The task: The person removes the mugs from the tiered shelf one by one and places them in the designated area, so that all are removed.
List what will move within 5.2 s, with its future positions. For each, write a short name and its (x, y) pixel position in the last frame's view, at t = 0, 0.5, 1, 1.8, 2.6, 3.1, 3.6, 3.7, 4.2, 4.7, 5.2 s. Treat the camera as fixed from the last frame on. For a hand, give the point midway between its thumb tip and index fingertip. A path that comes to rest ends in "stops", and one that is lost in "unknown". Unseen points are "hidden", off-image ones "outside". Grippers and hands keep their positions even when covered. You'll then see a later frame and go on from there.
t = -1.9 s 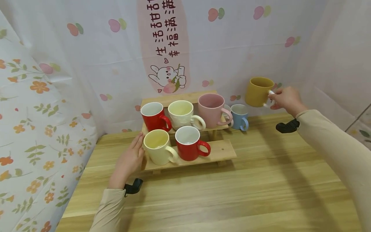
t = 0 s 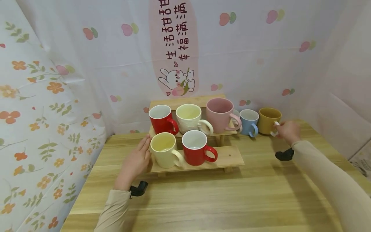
pink mug: (220, 115) (220, 115) (220, 115) (220, 115) (220, 115) (220, 115) (220, 115) (220, 115) (220, 115) (221, 115) (232, 118)
right hand: (278, 127) (275, 128) (274, 128) (281, 125) (277, 125) (266, 128) (254, 119) (251, 118) (236, 120) (238, 122) (250, 124)

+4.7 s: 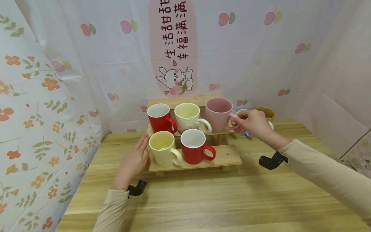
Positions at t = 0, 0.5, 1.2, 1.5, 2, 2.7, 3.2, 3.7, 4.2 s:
pink mug: (219, 114) (229, 117) (252, 121) (251, 130) (246, 139) (240, 138) (235, 134) stops
right hand: (236, 121) (248, 123) (271, 128) (269, 136) (262, 144) (252, 145) (246, 144) stops

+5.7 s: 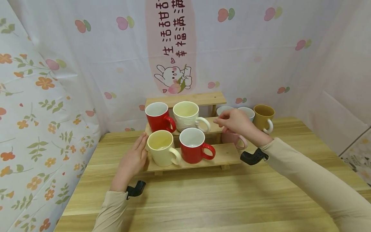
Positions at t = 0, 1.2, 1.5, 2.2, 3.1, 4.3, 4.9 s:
cream embossed mug: (186, 115) (191, 117) (198, 117) (214, 119) (244, 115) (262, 134) (258, 141)
right hand: (219, 123) (214, 126) (222, 126) (237, 125) (268, 125) (285, 146) (280, 153)

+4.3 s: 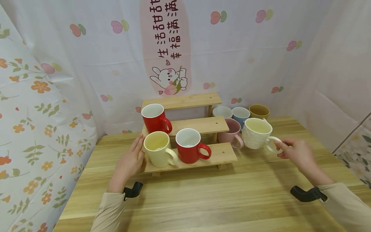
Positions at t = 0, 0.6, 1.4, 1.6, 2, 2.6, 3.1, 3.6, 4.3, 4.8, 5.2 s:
cream embossed mug: (256, 133) (254, 139) (252, 137) (251, 137) (251, 137) (249, 132) (248, 130) (250, 131) (243, 134) stops
right hand: (279, 145) (274, 151) (270, 150) (269, 150) (266, 151) (261, 146) (260, 144) (260, 146) (264, 144) (257, 141) (247, 137)

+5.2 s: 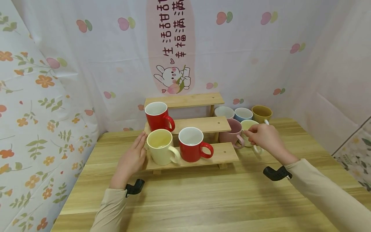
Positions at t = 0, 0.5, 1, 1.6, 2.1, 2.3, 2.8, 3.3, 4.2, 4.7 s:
red mug with white interior: (157, 116) (157, 116) (157, 116) (157, 116) (157, 116) (157, 116) (157, 116) (157, 116) (163, 114) (176, 110)
right hand: (249, 137) (235, 131) (225, 127) (207, 121) (193, 117) (187, 117) (173, 119) (169, 124) (174, 119) (188, 115)

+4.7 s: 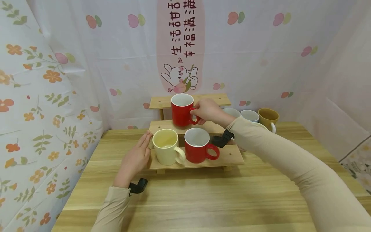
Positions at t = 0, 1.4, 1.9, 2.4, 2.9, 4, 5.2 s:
red mug with white interior: (182, 110) (218, 109) (229, 110) (237, 112) (248, 115) (277, 122) (296, 138)
right hand: (195, 115) (231, 116) (242, 117) (250, 119) (262, 121) (291, 130) (310, 147)

